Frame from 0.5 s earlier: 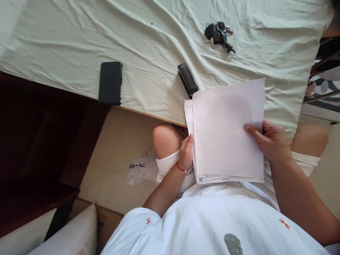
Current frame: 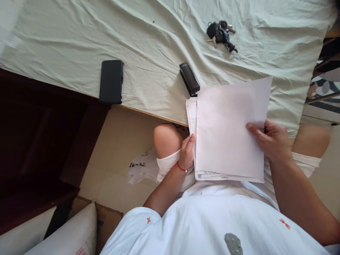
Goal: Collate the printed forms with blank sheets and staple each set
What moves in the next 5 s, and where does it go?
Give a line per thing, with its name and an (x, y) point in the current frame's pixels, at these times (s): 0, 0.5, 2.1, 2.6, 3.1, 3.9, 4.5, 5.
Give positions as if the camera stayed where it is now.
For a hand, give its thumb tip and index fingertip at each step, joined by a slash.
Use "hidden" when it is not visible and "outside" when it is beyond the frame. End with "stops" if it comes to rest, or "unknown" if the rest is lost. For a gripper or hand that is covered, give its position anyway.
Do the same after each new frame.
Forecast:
stack of papers with blank top sheet: (231, 131) (231, 133) (226, 134) (224, 137) (222, 139) (226, 149) (237, 52) (243, 104)
left hand: (195, 133)/(203, 134) (193, 134)/(202, 134) (194, 133)/(202, 132) (197, 133)/(202, 132) (197, 134)/(201, 134) (206, 145)/(203, 144) unknown

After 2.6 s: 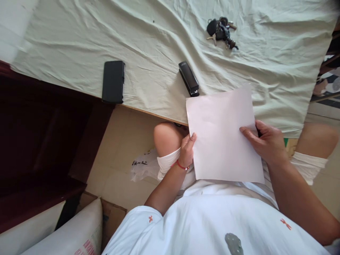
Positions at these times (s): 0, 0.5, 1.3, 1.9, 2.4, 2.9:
stack of papers with blank top sheet: (223, 136) (222, 138) (225, 148) (226, 49) (241, 103) (233, 162)
left hand: (196, 132)/(201, 131) (196, 133)/(201, 133) (204, 144)/(202, 143) unknown
right hand: (241, 129)/(253, 137) (246, 135)/(250, 131) (247, 163)/(235, 156) (291, 121)/(279, 115) (271, 138)/(255, 129) (252, 175)/(241, 170)

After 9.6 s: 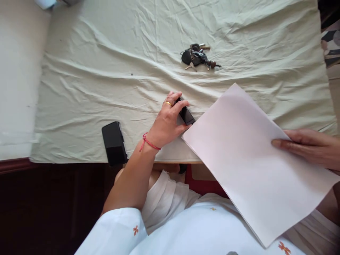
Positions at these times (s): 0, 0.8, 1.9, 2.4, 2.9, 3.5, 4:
stack of papers with blank top sheet: (258, 159) (255, 157) (255, 151) (252, 148) (248, 142) (246, 146) (247, 146)
black stapler: (185, 113) (181, 107) stops
left hand: (189, 124)/(190, 107) (177, 119)/(179, 128) (188, 128)/(186, 130) (189, 125)/(186, 127) (189, 126)/(186, 127) (189, 126)/(187, 132) (189, 127)/(189, 129)
right hand: (271, 145)/(273, 147) (276, 150)/(267, 143) unknown

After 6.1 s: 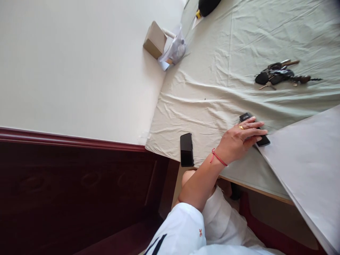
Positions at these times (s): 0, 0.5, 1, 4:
black stapler: (254, 130) (253, 129) (240, 120) (235, 119)
left hand: (260, 136)/(268, 137) (269, 145)/(270, 135) (243, 132)/(247, 123) (275, 149)/(252, 139)

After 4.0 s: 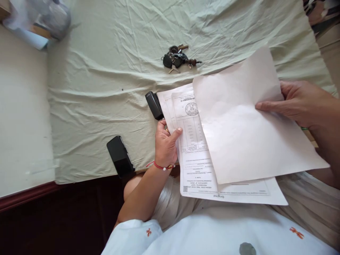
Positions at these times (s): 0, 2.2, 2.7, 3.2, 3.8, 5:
stack of papers with blank top sheet: (244, 127) (240, 122) (245, 125) (241, 124) (242, 120) (251, 103)
right hand: (254, 107)/(256, 103) (250, 111)/(251, 112) (249, 113)/(253, 115) (247, 117)/(250, 117) (250, 111)/(257, 110) (260, 100)/(265, 90)

